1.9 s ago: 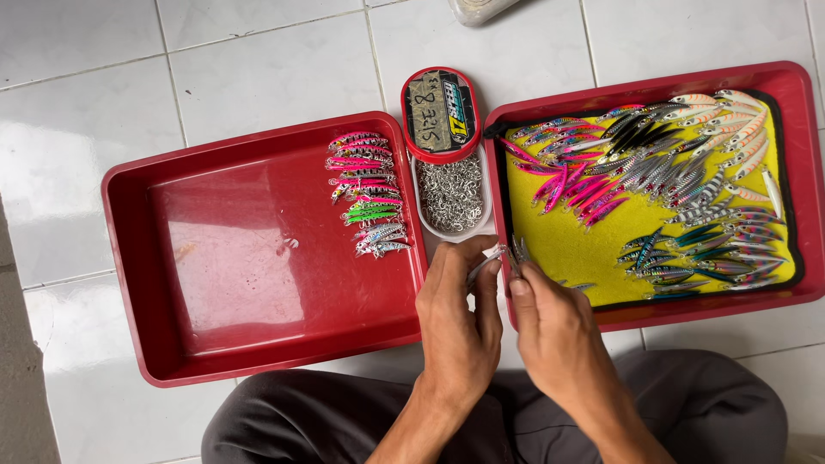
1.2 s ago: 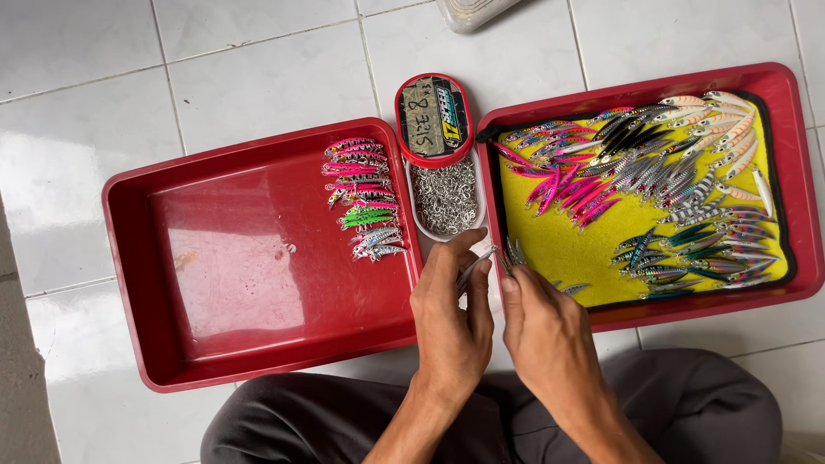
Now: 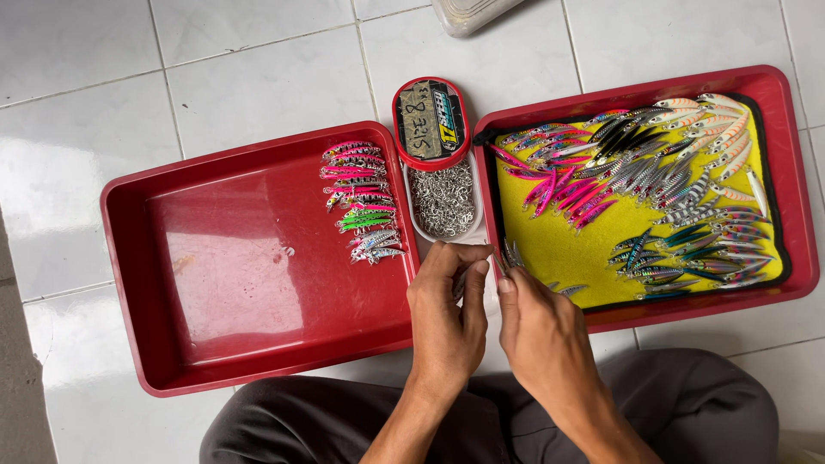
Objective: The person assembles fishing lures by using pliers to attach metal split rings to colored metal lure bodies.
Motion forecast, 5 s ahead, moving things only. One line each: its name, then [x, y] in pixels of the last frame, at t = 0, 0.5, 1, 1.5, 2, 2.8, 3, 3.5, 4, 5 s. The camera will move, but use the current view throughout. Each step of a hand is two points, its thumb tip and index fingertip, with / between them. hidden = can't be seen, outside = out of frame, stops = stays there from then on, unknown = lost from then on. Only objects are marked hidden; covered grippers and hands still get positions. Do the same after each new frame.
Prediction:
black-handled pliers: [500, 271] [501, 278] [553, 262] [495, 275] [492, 278] [517, 323] [522, 281] [548, 280] [552, 280] [487, 307]
white striped lure: [460, 281] [458, 281] [390, 262] [323, 270] [326, 273] [407, 278] [413, 274] [436, 275] [449, 282] [422, 283]
small metal split ring with hook: hidden hidden hidden hidden hidden [467, 304] [465, 297] [490, 295] [502, 300] [476, 260]
left hand: [479, 259]/[491, 261] [476, 257]/[485, 259] [399, 245]/[379, 208] [329, 257]/[331, 229] [331, 258]/[333, 230] [437, 283]/[422, 231] [447, 280]/[424, 228] [470, 282]/[453, 230] [495, 302]/[471, 237] [467, 262]/[436, 238]
right hand: [504, 284]/[506, 296] [507, 279]/[512, 324] [560, 236]/[537, 231] [494, 297]/[494, 265] [493, 291]/[485, 260] [519, 360]/[500, 313] [513, 311]/[494, 286] [496, 302]/[523, 289] [512, 310]/[528, 293] [496, 313]/[475, 331]

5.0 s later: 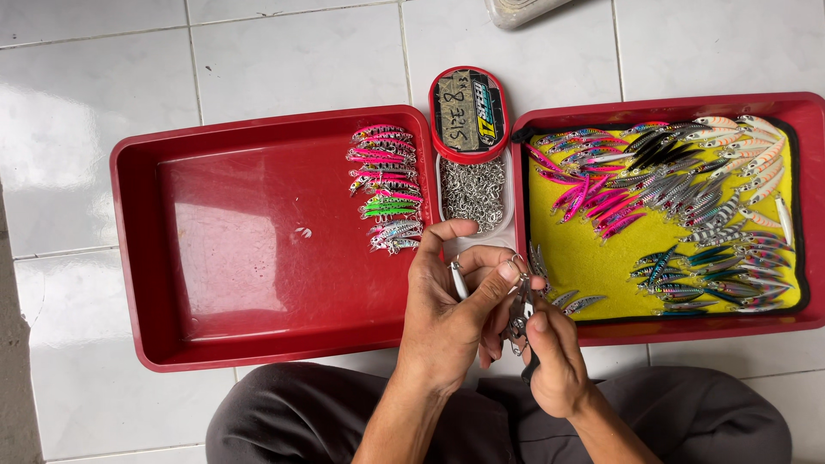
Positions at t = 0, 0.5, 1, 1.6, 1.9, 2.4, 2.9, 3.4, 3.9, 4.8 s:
black-handled pliers: [521, 312] [518, 305] [522, 301] [526, 296] [519, 294] [516, 292] [517, 291] [525, 280] [523, 278] [523, 295]
white striped lure: [459, 281] [458, 278] [461, 275] [496, 243] [500, 241] [498, 241] [497, 241] [506, 241] [506, 240] [499, 238]
small metal split ring with hook: [517, 262] [514, 258] [512, 253] [511, 250] [509, 252] [509, 247] [507, 246] [514, 254] [513, 251] [511, 247]
left hand: [514, 263]/[476, 235] [507, 261]/[469, 236] [509, 259]/[464, 234] [495, 261]/[505, 247] [508, 263]/[508, 269] [506, 261]/[511, 265] [502, 258]/[504, 260] [511, 260]/[512, 257] [514, 259]/[507, 245] [506, 255]/[508, 248]
right hand: [533, 318]/[503, 335] [527, 314]/[495, 319] [534, 305]/[510, 323] [535, 284]/[507, 313] [525, 291]/[500, 316] [524, 294]/[503, 321] [525, 291]/[504, 324] [527, 296]/[525, 286] [529, 296]/[527, 287] [534, 286]/[509, 320]

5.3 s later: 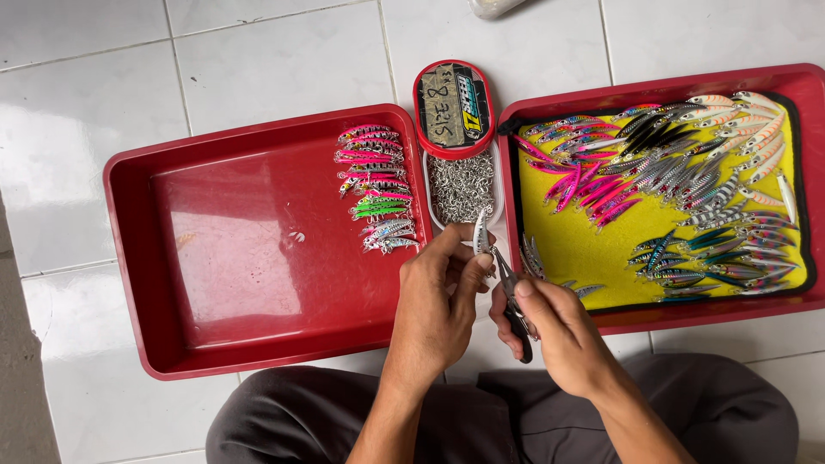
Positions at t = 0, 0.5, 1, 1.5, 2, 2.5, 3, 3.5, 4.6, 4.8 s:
black-handled pliers: [511, 289] [507, 276] [504, 272] [530, 262] [530, 261] [547, 266] [584, 259] [573, 264] [499, 269] [502, 270]
white striped lure: [481, 235] [479, 234] [479, 234] [364, 232] hidden hidden hidden hidden hidden hidden
white and silver lure: hidden hidden hidden hidden hidden [552, 294] [569, 232] [552, 234] [367, 220] [367, 216]
left hand: [486, 256]/[484, 244] [486, 253]/[487, 248] [485, 253]/[486, 248] [346, 252]/[352, 240] [367, 242]/[381, 229] [375, 239]/[381, 219] [383, 232]/[381, 222] [459, 257]/[458, 252] [363, 248]/[367, 215] [364, 248]/[367, 215]
right hand: [516, 283]/[495, 323] [513, 280]/[504, 316] [509, 284]/[501, 298] [537, 259]/[509, 280] [533, 251]/[510, 270] [550, 245]/[521, 263] [567, 271]/[571, 259] [547, 274]/[554, 264] [497, 278]/[500, 260] [500, 278]/[500, 265]

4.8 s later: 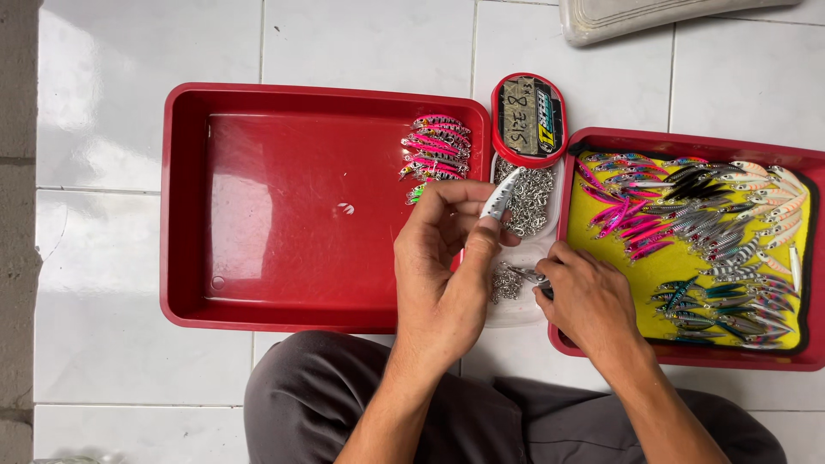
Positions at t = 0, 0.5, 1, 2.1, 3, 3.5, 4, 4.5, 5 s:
black-handled pliers: [541, 282] [579, 326] [597, 361] [626, 351] [677, 340] [687, 355] [691, 352] [679, 343] [613, 305]
white and silver lure: [500, 197] [535, 267] [557, 318] [563, 357] [567, 320] [534, 293] [532, 286] [533, 284] [518, 273]
small metal split ring with hook: hidden [537, 306] [547, 327] [633, 408] [619, 344] [623, 323] [624, 310] [616, 303] [588, 274]
left hand: [490, 226]/[497, 197] [545, 276]/[553, 256] [539, 335]/[610, 313] [644, 401]/[665, 347] [630, 347]/[639, 295] [619, 323]/[618, 308] [616, 306]/[605, 274] [616, 303]/[585, 245] [585, 272]/[548, 223]
right hand: [538, 289]/[539, 277] [579, 337]/[578, 346] [600, 353]/[589, 382] [571, 383]/[591, 348] [622, 341]/[649, 331] [637, 326]/[665, 334] [641, 316]/[663, 329] [633, 308]/[658, 319] [634, 316]/[576, 317]

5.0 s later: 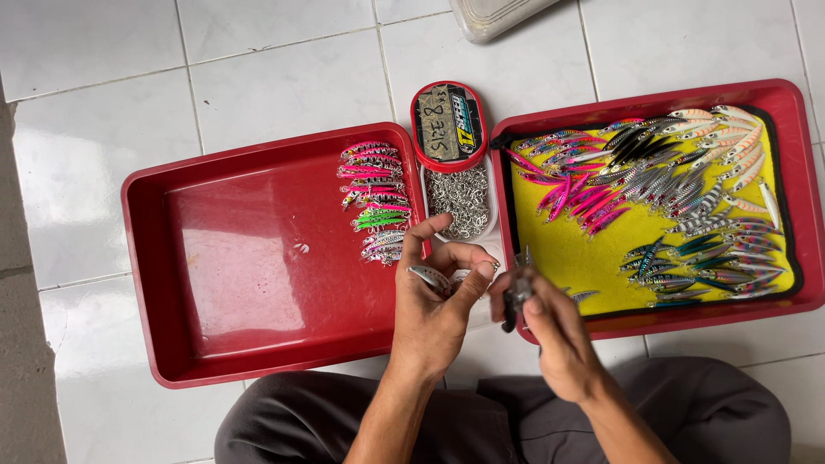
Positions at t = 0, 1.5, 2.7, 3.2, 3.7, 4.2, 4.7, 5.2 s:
black-handled pliers: [518, 291] [515, 279] [503, 281] [502, 270] [506, 278] [513, 291] [508, 290] [504, 269]
white and silver lure: [431, 278] [467, 251] [464, 263] [471, 256] stops
small metal split ring with hook: [496, 266] [489, 239] [491, 244] [488, 244] [491, 244] [491, 240] [493, 242] [488, 246]
left hand: [489, 265]/[452, 224] [469, 253]/[482, 241] [467, 263]/[485, 247] [463, 268]/[484, 239] [470, 261]/[477, 244] [466, 261]/[486, 249] stops
right hand: [530, 299]/[495, 309] [522, 273]/[502, 303] [509, 278]/[492, 311] [507, 280]/[507, 294] [517, 283]/[507, 317] [515, 277]/[510, 310] [514, 275]/[489, 308] [505, 275]/[502, 277]

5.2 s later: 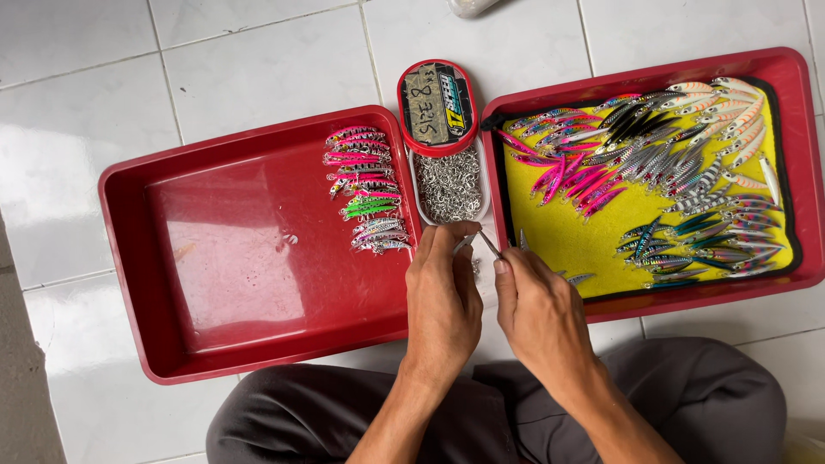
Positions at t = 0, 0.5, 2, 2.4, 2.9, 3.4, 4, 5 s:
black-handled pliers: [498, 254] [497, 254] [498, 262] [456, 264] [501, 276] [535, 311] [518, 268] [551, 271]
white and silver lure: [462, 244] [462, 243] [418, 231] [372, 233] [395, 241] [452, 278] [433, 253] [454, 261]
small metal split ring with hook: hidden hidden hidden hidden hidden [481, 314] [480, 263] [500, 265]
left hand: [459, 252]/[476, 230] [457, 250]/[473, 231] [418, 238]/[436, 209] [374, 242]/[372, 187] [411, 238]/[393, 199] [483, 292]/[482, 237] [465, 254]/[422, 203] [493, 253]/[454, 211]
right hand: [498, 261]/[495, 262] [499, 257]/[494, 268] [496, 267]/[497, 268] [460, 263]/[477, 272] [476, 288]/[489, 282] [523, 325]/[507, 313] [482, 273]/[502, 259] [516, 260]/[536, 255]

